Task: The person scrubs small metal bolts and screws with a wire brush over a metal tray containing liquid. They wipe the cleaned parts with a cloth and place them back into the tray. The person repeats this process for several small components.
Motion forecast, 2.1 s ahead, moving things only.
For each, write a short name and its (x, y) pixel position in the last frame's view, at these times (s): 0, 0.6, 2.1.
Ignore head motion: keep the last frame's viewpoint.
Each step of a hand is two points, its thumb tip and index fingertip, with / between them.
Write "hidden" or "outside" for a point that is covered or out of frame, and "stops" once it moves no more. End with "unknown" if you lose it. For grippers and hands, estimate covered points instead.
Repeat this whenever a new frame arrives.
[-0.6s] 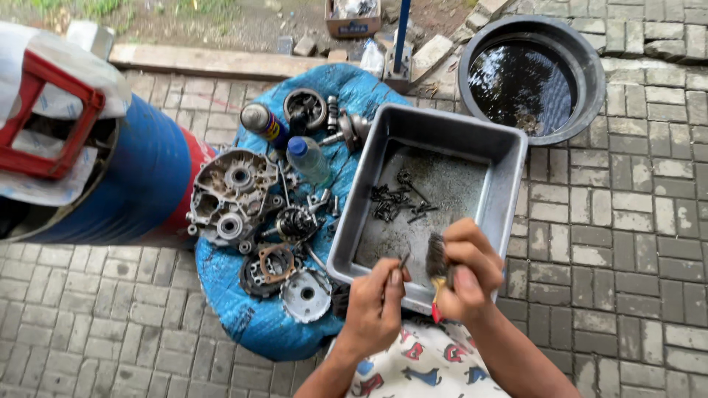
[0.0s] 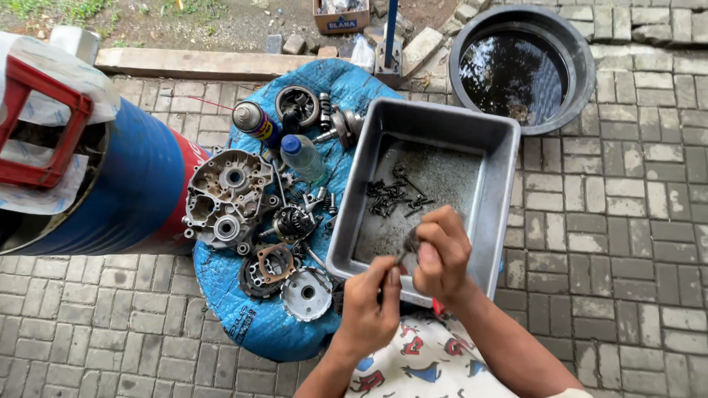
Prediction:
small metal bolt: (400, 258) (395, 266) (364, 327)
dark wire brush: (415, 241) (425, 277) (403, 396)
left hand: (396, 273)/(402, 273) (390, 285)/(393, 275) (358, 342)/(363, 331)
right hand: (427, 242)/(419, 243) (444, 299)/(432, 289) outside

